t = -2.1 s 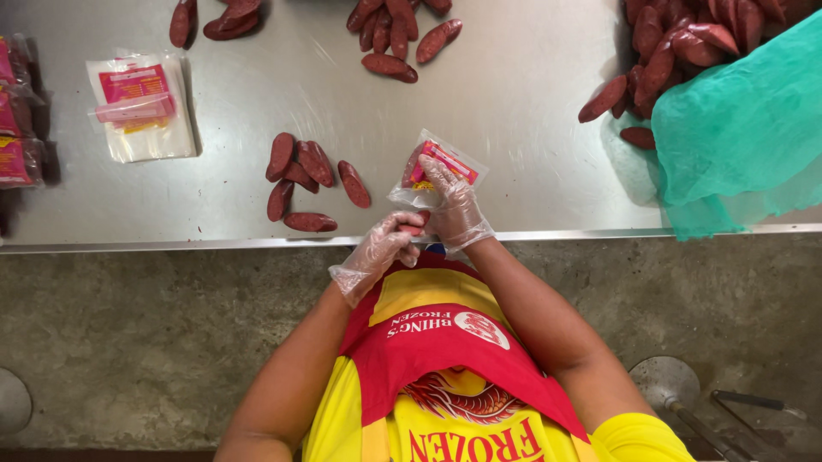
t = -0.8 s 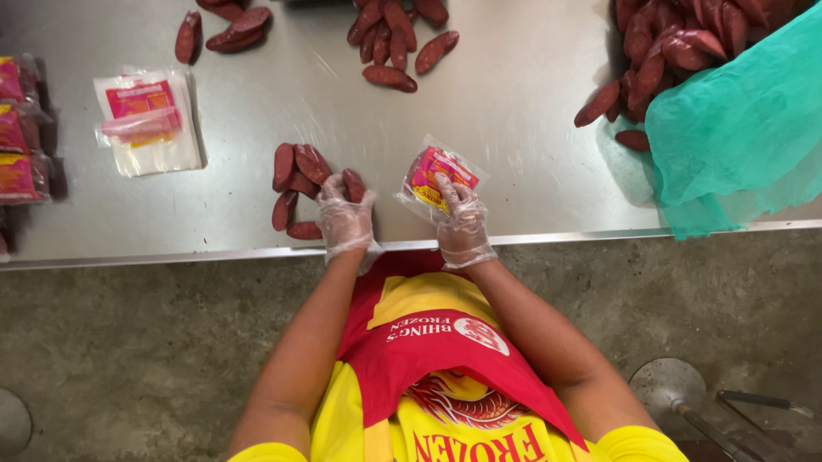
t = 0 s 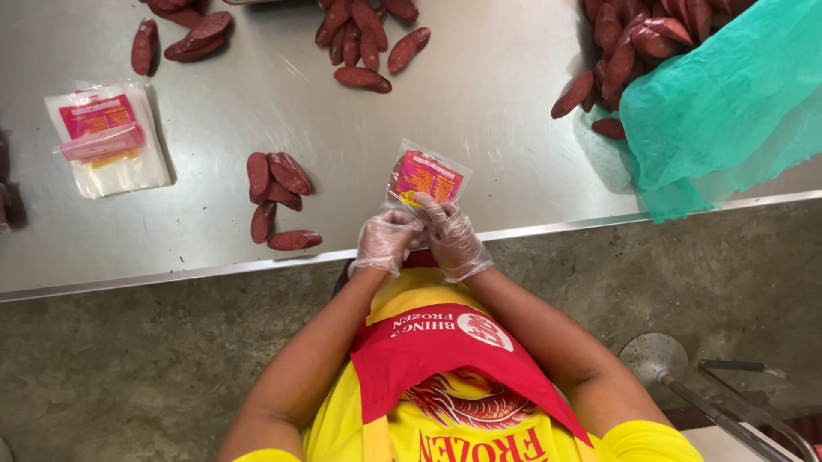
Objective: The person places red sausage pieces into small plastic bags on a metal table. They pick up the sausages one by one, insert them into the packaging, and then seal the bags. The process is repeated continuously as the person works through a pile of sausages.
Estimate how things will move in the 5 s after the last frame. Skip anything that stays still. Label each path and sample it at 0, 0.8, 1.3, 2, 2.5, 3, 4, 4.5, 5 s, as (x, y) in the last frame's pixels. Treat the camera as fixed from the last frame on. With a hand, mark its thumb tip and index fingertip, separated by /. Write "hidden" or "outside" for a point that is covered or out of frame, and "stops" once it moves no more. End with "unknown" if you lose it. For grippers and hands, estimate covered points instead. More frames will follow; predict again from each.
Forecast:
pink-labelled plastic bag: (426, 182) (425, 195) (418, 193) (413, 188) (425, 186) (415, 201) (416, 185) stops
red sausage piece: (258, 176) (252, 171) (287, 207) (406, 226) hidden hidden hidden hidden hidden
red sausage piece: (294, 240) (294, 240) (294, 240) (294, 240) (294, 240) (294, 240) (386, 222) hidden hidden
red sausage piece: (284, 195) (284, 195) (284, 195) (284, 195) (284, 195) (284, 195) (284, 195) (292, 202) (353, 238)
left hand: (419, 224)/(412, 225) (268, 185)/(236, 164) (285, 201)/(285, 212) (401, 231)/(397, 238) (409, 225)/(406, 221) (377, 251)/(381, 243) (386, 231)/(400, 218) (316, 216)/(317, 204) (347, 246)/(354, 241)
right hand: (426, 224)/(416, 198) (459, 207)/(442, 197) (442, 200)/(431, 198) (442, 183)/(425, 182) (390, 219)/(374, 207) (418, 173)/(407, 164) (410, 213)/(409, 194) (401, 209)/(409, 188) (398, 213)/(398, 191)

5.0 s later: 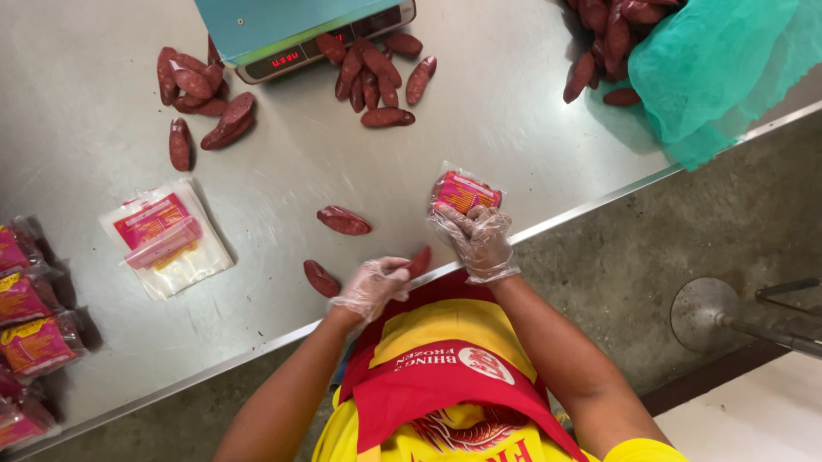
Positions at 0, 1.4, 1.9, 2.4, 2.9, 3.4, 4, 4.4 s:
red sausage piece: (321, 278) (401, 260) hidden hidden hidden hidden hidden hidden
red sausage piece: (343, 223) (343, 223) (343, 223) (327, 232) (448, 254) hidden hidden hidden
left hand: (406, 272)/(410, 265) (397, 275)/(395, 255) (464, 234)/(464, 232) (333, 237)/(339, 216) (443, 269)/(449, 254) (471, 233)/(474, 232) (467, 237)/(467, 237) (463, 224)/(469, 228)
right hand: (448, 229)/(444, 208) (465, 235)/(470, 212) (469, 241)/(466, 223) (474, 232)/(471, 216) (473, 239)/(473, 223) (472, 243)/(468, 225) (475, 239)/(471, 224) (471, 244)/(467, 230)

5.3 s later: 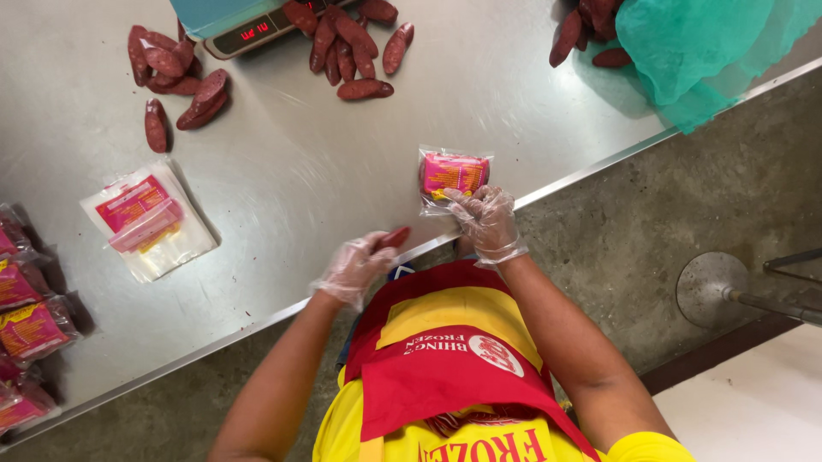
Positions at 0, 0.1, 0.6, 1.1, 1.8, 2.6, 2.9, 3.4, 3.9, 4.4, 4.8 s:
pink-labelled plastic bag: (453, 178) (453, 177) (448, 182) (458, 182) (475, 202) (492, 212) (507, 264) (506, 248) (498, 242) (446, 218) (438, 224)
red sausage piece: (392, 240) (422, 235) hidden hidden hidden hidden hidden hidden hidden hidden hidden
left hand: (392, 252)/(395, 238) (419, 248)/(426, 234) (452, 215)/(452, 221) (433, 199)/(437, 182) (450, 198)/(459, 196) (474, 236)/(463, 225) (501, 274)/(530, 196) (491, 204)/(486, 193) (499, 227)/(508, 210) (425, 227)/(427, 228) (423, 196)/(410, 201)
right hand: (452, 208)/(448, 188) (453, 208)/(446, 189) (449, 217)/(443, 200) (476, 219)/(472, 209) (500, 191)/(491, 188) (523, 187)/(489, 176) (509, 226)/(466, 227) (510, 257)/(512, 215) (515, 215)/(516, 217) (462, 234)/(461, 238) (465, 208)/(466, 205)

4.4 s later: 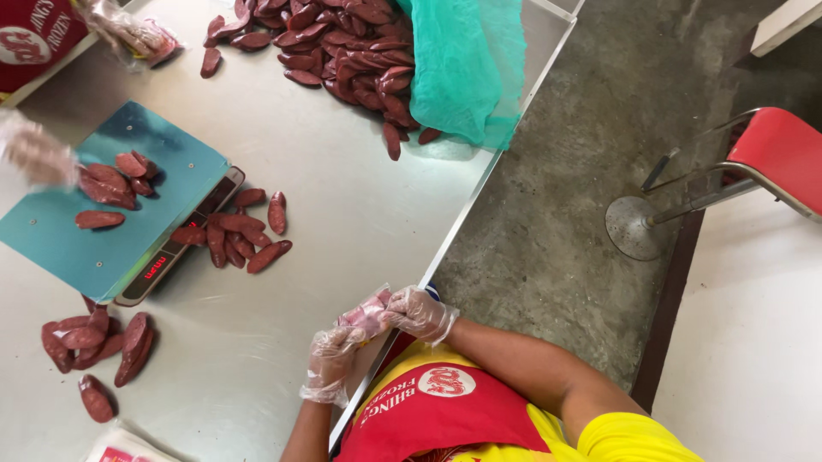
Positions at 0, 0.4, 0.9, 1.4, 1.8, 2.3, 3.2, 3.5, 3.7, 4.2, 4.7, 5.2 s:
pink-labelled plastic bag: (367, 316) (366, 324) (407, 324) (388, 324) (352, 422) outside outside stops
bunch of red sausage pieces: (96, 340) (96, 340) (96, 340) (96, 340) (96, 340) (96, 340) (96, 340) outside (33, 426) (137, 416) (268, 422) outside
red sausage piece: (96, 398) (96, 398) (96, 398) (96, 398) (96, 398) (96, 398) (96, 398) (96, 398) (96, 398) (96, 398) outside hidden
left hand: (359, 333)/(362, 333) (338, 311)/(333, 322) (398, 333)/(378, 318) (384, 357)/(362, 356) outside outside (49, 421)/(42, 421) (66, 377)/(45, 362) (91, 388)/(79, 364) (168, 383)/(162, 377) (188, 420)/(176, 402) (249, 434)/(237, 418)
right hand: (385, 319)/(389, 322) (379, 299)/(379, 296) (390, 313)/(377, 289) (387, 345)/(363, 333) (345, 405)/(331, 395) (277, 394)/(285, 383) (259, 414)/(268, 409) (254, 418)/(265, 412) (250, 422)/(262, 418) (251, 426)/(266, 419) (288, 385)/(287, 381) (224, 457)/(209, 436)

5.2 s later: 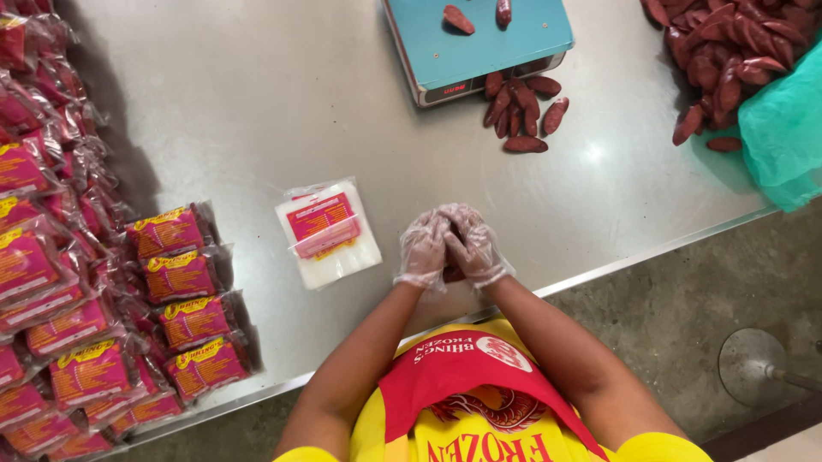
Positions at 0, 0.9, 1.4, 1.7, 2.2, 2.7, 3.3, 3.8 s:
pink-labelled plastic bag: (326, 235) (402, 222) (500, 267) (595, 276) (606, 269) (576, 250) (579, 245) (551, 242)
bunch of red sausage pieces: (450, 261) (393, 244) stops
left hand: (449, 234)/(447, 216) (407, 234)/(408, 225) (555, 261)/(546, 223) (604, 302)/(616, 284) (590, 276)/(631, 264) (557, 247)/(597, 234) (557, 242)/(587, 237) (526, 245)/(552, 237)
right hand: (445, 234)/(444, 210) (433, 263)/(453, 196) (514, 289)/(521, 300) (579, 278)/(578, 295) (584, 260)/(576, 273) (557, 259)/(557, 256) (587, 268)/(591, 272) (566, 279)/(569, 264)

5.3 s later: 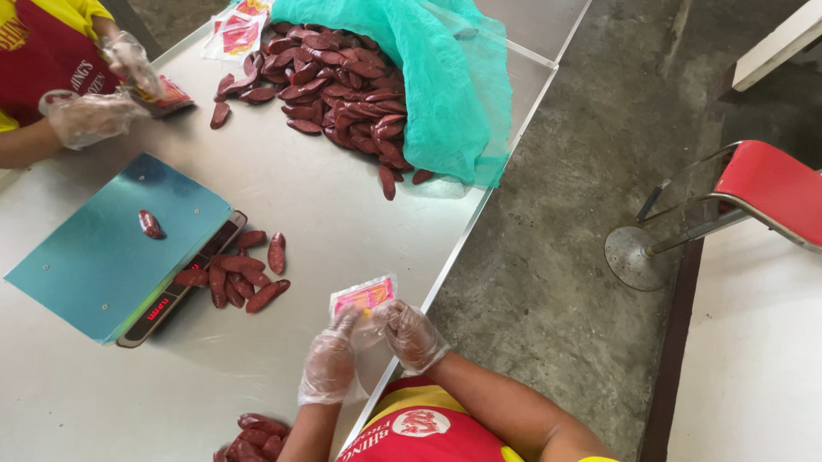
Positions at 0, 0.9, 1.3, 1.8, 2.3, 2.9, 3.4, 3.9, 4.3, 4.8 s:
pink-labelled plastic bag: (363, 305) (351, 272) (351, 308) (352, 315) (350, 315) (343, 313) (352, 302) (353, 306) (357, 307) (349, 299)
red sausage piece: hidden (252, 450) (238, 440) (286, 408) (349, 361) (322, 318) (331, 306) (336, 309) (340, 312) (329, 302)
red sausage piece: hidden hidden hidden hidden hidden hidden (295, 409) (307, 390) (307, 394) (300, 365)
red sausage piece: hidden (280, 419) (280, 419) (280, 419) (280, 419) (280, 419) (280, 419) (280, 419) (280, 419) (322, 348)
left hand: (337, 335)/(350, 308) (205, 407)/(205, 402) (261, 441)/(243, 446) (300, 419)/(308, 423) (359, 367)/(359, 364) (344, 353)/(343, 345) (301, 419)/(289, 410) (321, 391)/(308, 388) (316, 393)/(307, 393) (319, 357)/(319, 355)
right hand: (379, 318)/(373, 318) (364, 260)/(356, 262) (358, 320)/(344, 320) (341, 336)/(346, 330) (351, 342)/(331, 330) (345, 344)/(326, 333) (348, 323)/(339, 306) (359, 324)/(348, 311) (360, 327)/(352, 314) (336, 361)/(320, 331)

